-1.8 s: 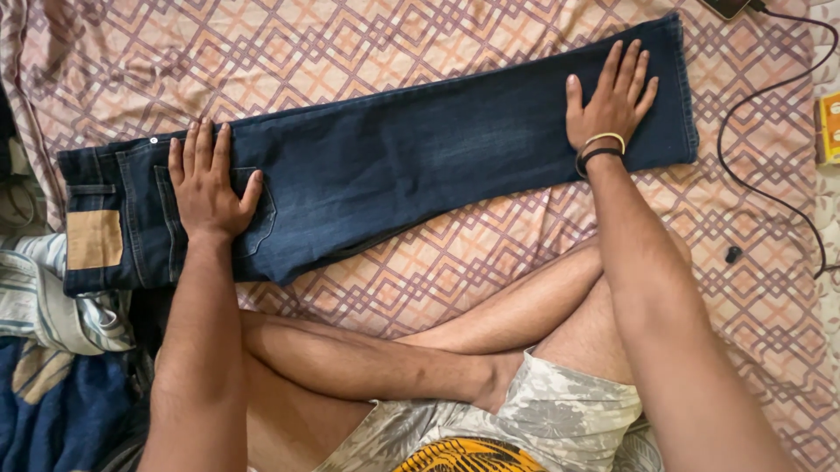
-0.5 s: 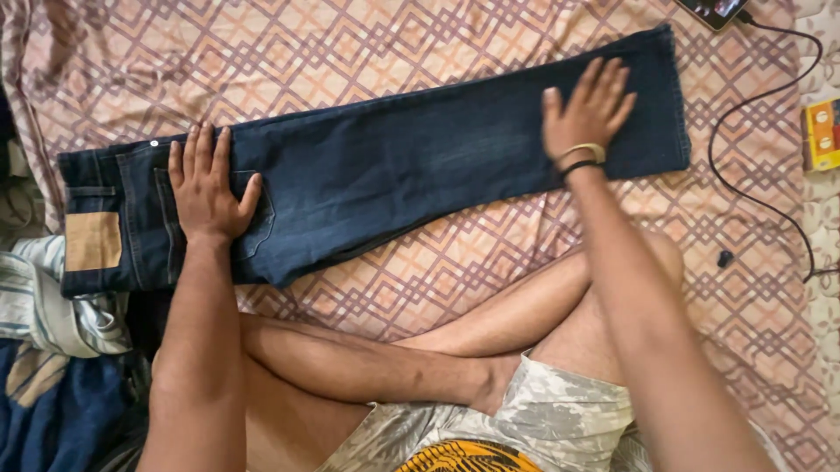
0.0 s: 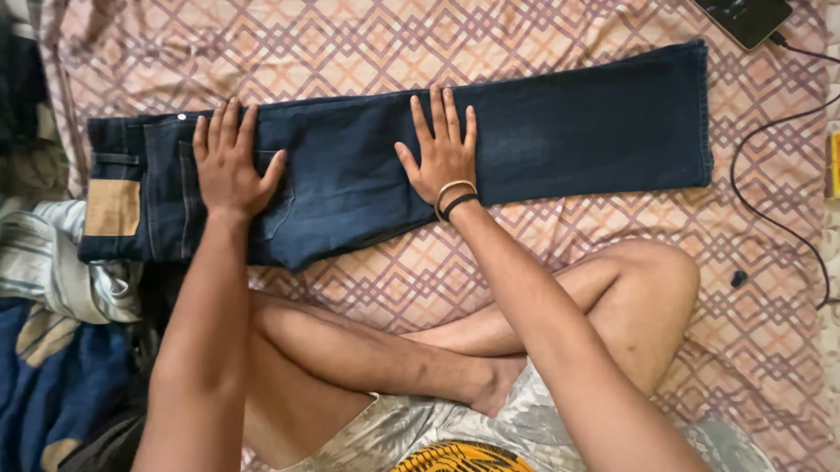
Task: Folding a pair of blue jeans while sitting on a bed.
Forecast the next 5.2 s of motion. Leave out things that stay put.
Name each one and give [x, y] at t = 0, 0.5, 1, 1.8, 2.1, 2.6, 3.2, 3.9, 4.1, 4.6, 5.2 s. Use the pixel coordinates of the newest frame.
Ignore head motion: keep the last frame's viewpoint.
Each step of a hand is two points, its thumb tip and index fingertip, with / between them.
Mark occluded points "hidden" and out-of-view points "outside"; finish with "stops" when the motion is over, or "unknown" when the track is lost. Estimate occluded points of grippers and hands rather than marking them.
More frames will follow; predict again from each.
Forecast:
left hand: [287, 151]/[253, 106] [404, 169]/[397, 124] [340, 169]/[296, 125] [336, 171]/[294, 126] [335, 170]/[294, 125] [338, 169]/[297, 124] [334, 168]/[295, 124] [335, 167]/[295, 122] [371, 161]/[326, 116] [286, 181]/[254, 129] [431, 185]/[392, 127]
right hand: [397, 146]/[415, 95] [413, 145]/[415, 101] [551, 133]/[579, 87] [390, 200]/[386, 151] [524, 144]/[548, 95] [481, 123]/[535, 86] [419, 167]/[429, 115] [465, 136]/[512, 100] stops

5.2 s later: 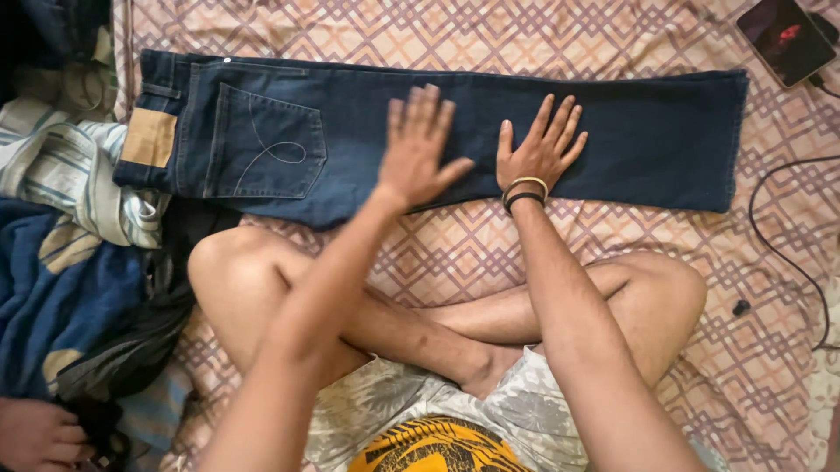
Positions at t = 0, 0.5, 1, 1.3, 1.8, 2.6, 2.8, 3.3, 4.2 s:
left hand: [467, 160]/[441, 98] [470, 157]/[464, 98] [465, 165]/[454, 97] [403, 172]/[398, 104] [358, 116]/[305, 72] [327, 178]/[283, 89] [330, 192]/[284, 91] stops
right hand: [508, 122]/[556, 94] [511, 124]/[553, 94] [511, 124]/[552, 94] [510, 124]/[551, 94] [511, 124]/[552, 94] [513, 125]/[555, 95] [513, 125]/[556, 93] [377, 171]/[388, 119] [483, 125]/[531, 92]

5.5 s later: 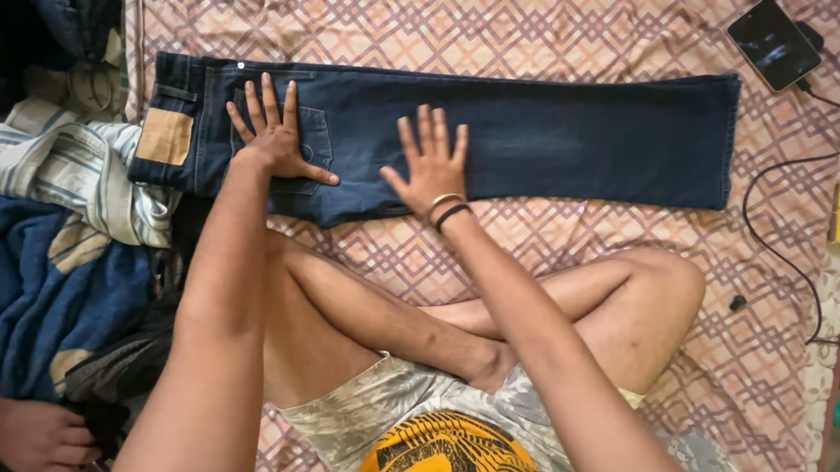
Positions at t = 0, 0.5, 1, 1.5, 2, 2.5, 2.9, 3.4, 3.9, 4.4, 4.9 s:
left hand: [334, 185]/[284, 82] [331, 186]/[283, 82] [330, 187]/[282, 83] [337, 162]/[285, 83] [333, 180]/[285, 82] [329, 182]/[281, 78] [328, 183]/[280, 80] [329, 182]/[278, 81] [408, 173]/[401, 107] [278, 134]/[231, 64] [276, 206]/[241, 111]
right hand: [385, 169]/[406, 116] [369, 223]/[369, 217] [357, 223]/[365, 200] [326, 237]/[345, 205] [356, 232]/[358, 216] [404, 196]/[450, 124] [398, 157]/[429, 89] [394, 150]/[422, 92] [408, 143]/[425, 98] stops

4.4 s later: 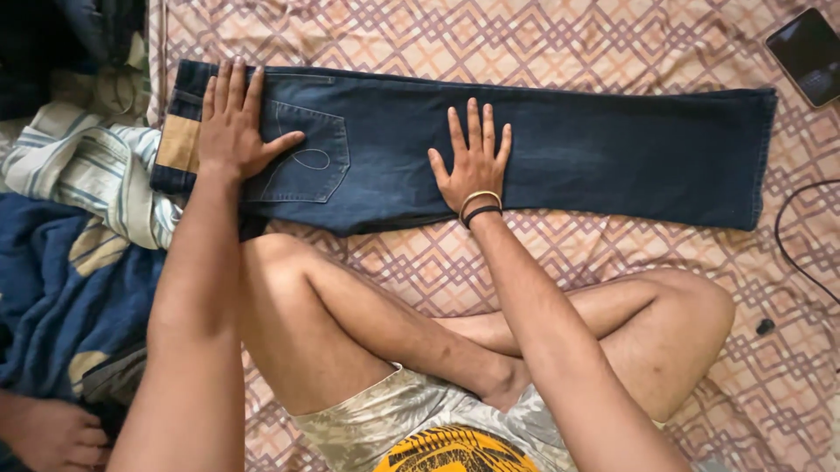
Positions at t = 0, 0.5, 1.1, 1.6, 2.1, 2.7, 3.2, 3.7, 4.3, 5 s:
left hand: [303, 139]/[260, 68] [297, 211]/[268, 115] [373, 192]/[304, 107] [379, 197]/[320, 99] [385, 196]/[324, 96] stops
right hand: [432, 152]/[453, 107] [431, 151]/[454, 106] [431, 153]/[453, 109] [526, 160]/[552, 111] [630, 133]/[687, 111] [599, 163]/[634, 115] [652, 136]/[710, 109] [631, 140]/[697, 110] [659, 162]/[714, 122] [547, 137]/[606, 109]

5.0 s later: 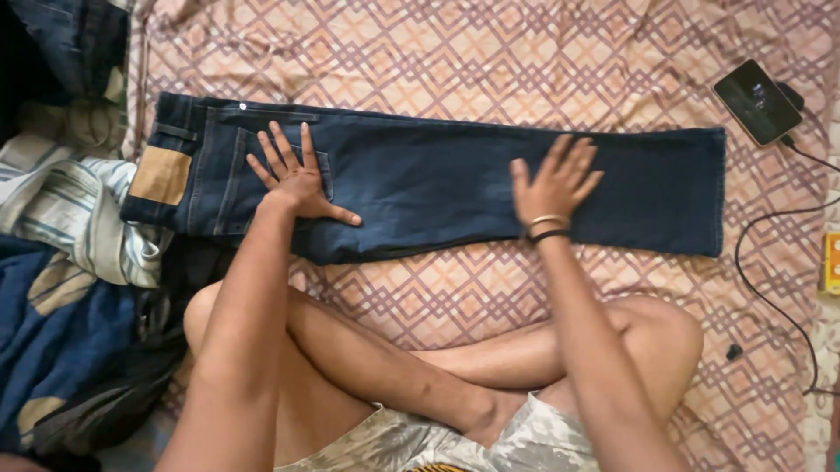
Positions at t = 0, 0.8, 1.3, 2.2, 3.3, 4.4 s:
left hand: [359, 221]/[297, 124] [357, 219]/[294, 124] [356, 219]/[293, 123] [356, 220]/[294, 126] [357, 207]/[291, 125] [293, 208]/[263, 137]
right hand: [515, 163]/[568, 135] [487, 179]/[519, 139] [418, 188]/[443, 142] [395, 190]/[418, 142] [427, 177]/[457, 135] [422, 174]/[440, 134]

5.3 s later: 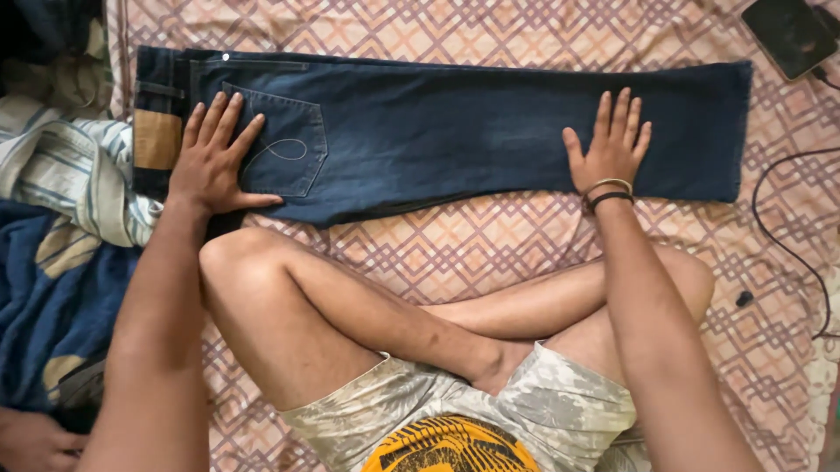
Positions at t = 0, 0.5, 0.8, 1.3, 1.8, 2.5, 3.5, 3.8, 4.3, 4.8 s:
dark blue jeans: [436, 135] [436, 135] [436, 135] [435, 136] [483, 145] [428, 103] [432, 105] [442, 103] [426, 113] [433, 114]
left hand: [280, 202]/[261, 114] [282, 203]/[263, 117] [278, 203]/[259, 124] [230, 203]/[245, 147] [140, 124]/[144, 97] [213, 97]/[154, 44] [168, 117]/[123, 115] [172, 131]/[131, 123] [147, 136]/[115, 134] [359, 167]/[349, 84]
right hand: [564, 133]/[607, 92] [649, 156]/[693, 117] [675, 204]/[689, 153] [732, 191]/[722, 165] [823, 151]/outside [720, 118]/[744, 112] [712, 112]/[746, 112] [740, 108]/[761, 112] [732, 119]/[746, 133] [649, 91]/[658, 68]

